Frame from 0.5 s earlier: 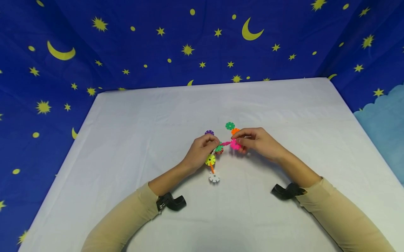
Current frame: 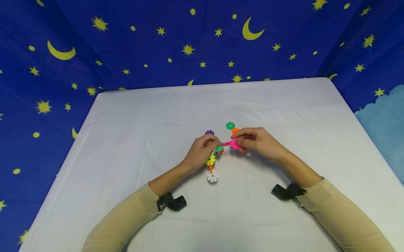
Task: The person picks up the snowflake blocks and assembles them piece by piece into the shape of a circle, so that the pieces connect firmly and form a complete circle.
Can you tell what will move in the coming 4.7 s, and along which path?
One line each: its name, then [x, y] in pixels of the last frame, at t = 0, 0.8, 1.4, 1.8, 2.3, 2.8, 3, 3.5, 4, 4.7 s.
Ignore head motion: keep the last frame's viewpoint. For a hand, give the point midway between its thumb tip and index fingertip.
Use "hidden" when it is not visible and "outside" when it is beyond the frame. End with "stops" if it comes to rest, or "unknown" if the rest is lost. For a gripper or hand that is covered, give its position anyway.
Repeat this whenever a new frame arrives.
pink snowflake block: [235, 143] [231, 148] [229, 152] [228, 147] [228, 144] [225, 142] stops
orange snowflake block: [235, 131] [235, 131] [235, 131] [235, 131] [235, 131] [235, 131] [236, 133] [237, 140] [240, 141] [234, 141]
right hand: [234, 141] [229, 146] [228, 149] [229, 145] [230, 142] [235, 136] [235, 138] [237, 143] [236, 142] [232, 144]

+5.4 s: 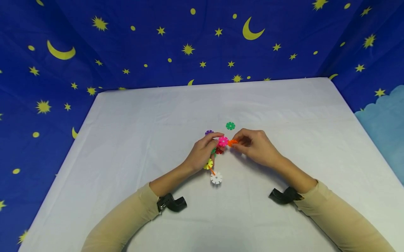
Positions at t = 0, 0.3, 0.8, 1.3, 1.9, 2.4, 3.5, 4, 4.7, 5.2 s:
pink snowflake block: [223, 141] [223, 143] [223, 145] [222, 141] [217, 140] [214, 137] [216, 140] stops
orange snowflake block: [233, 142] [232, 143] [230, 145] [230, 142] [225, 140] [222, 138] [225, 140] stops
red snowflake block: [220, 150] [220, 150] [220, 150] [220, 150] [220, 150] [219, 149] [233, 152] [235, 142] stops
right hand: [232, 145] [230, 147] [229, 149] [231, 144] [230, 142] [223, 155] [229, 154] [234, 141] [234, 139] [231, 142]

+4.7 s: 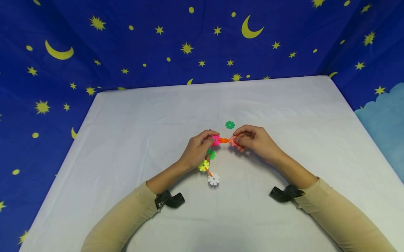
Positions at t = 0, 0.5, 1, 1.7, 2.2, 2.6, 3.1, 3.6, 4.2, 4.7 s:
pink snowflake block: [216, 141] [216, 141] [217, 146] [208, 138] [205, 136] stops
orange snowflake block: [224, 141] [224, 141] [224, 146] [214, 134] [215, 135] [215, 135] [214, 135] [216, 136] stops
red snowflake block: [234, 141] [232, 143] [231, 148] [223, 133] [222, 134] [221, 134] [219, 133] [220, 135] stops
light green snowflake block: [211, 155] [211, 155] [211, 155] [211, 155] [210, 155] [217, 156] [224, 157] [225, 145] [229, 140] [229, 140]
right hand: [233, 138] [231, 141] [231, 146] [225, 145] [215, 161] [220, 161] [223, 157] [227, 148] [230, 143] [229, 143]

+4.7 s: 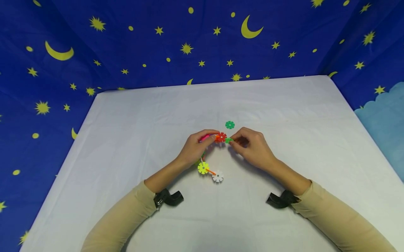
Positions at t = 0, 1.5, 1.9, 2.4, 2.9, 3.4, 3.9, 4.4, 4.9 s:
right hand: [229, 143] [228, 147] [228, 148] [228, 144] [226, 145] [225, 147] [228, 139] [232, 129] [228, 124]

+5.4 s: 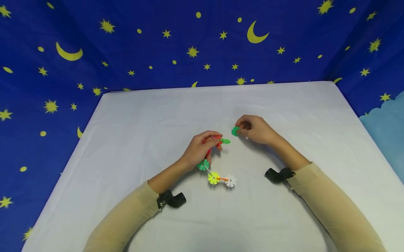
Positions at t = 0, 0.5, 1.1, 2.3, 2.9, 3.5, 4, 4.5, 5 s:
multicolored snowflake block chain: [205, 162] [201, 157] [202, 159] [202, 165] [201, 167] [198, 164] [191, 158] stops
light green snowflake block: [225, 141] [221, 135] [223, 137] [223, 141] [222, 142] [221, 138] [213, 130] stops
teal green snowflake block: [235, 131] [237, 137] [233, 139] [229, 143] [228, 144] [226, 139] [220, 131] stops
left hand: [218, 138] [214, 132] [215, 133] [218, 139] [220, 141] [217, 138] [210, 129] [209, 124] [209, 126]
right hand: [235, 130] [236, 134] [232, 137] [229, 141] [228, 142] [226, 137] [223, 129] [208, 151] [206, 155]

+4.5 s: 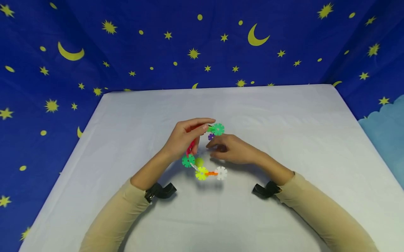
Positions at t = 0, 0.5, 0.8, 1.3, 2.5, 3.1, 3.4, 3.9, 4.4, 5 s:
multicolored snowflake block chain: [189, 157] [190, 158] [190, 158] [190, 158] [184, 153] [176, 148] [177, 149] [178, 150] [179, 151] [183, 153]
light green snowflake block: [211, 130] [211, 130] [212, 131] [211, 131] [205, 127] [198, 122] [199, 123] [200, 124] [201, 126] [205, 130]
teal green snowflake block: [218, 129] [218, 130] [218, 131] [217, 131] [211, 126] [204, 122] [206, 123] [207, 124] [208, 126] [212, 130]
white snowflake block: hidden hidden [208, 157] [212, 156] [234, 144] stops
yellow snowflake block: [199, 162] [199, 162] [199, 162] [199, 162] [199, 162] [199, 162] [198, 161] [218, 144] [233, 137] [234, 137]
purple snowflake block: [211, 137] [211, 137] [211, 137] [211, 137] [211, 137] [211, 137] [211, 137] [224, 131] [239, 126] [243, 130]
left hand: [209, 125] [210, 127] [210, 127] [210, 127] [203, 122] [195, 118] [197, 119] [197, 120] [199, 122] [204, 126]
right hand: [208, 152] [206, 156] [207, 157] [212, 155] [232, 143] [211, 150] [205, 172] [218, 153] [233, 139] [241, 129]

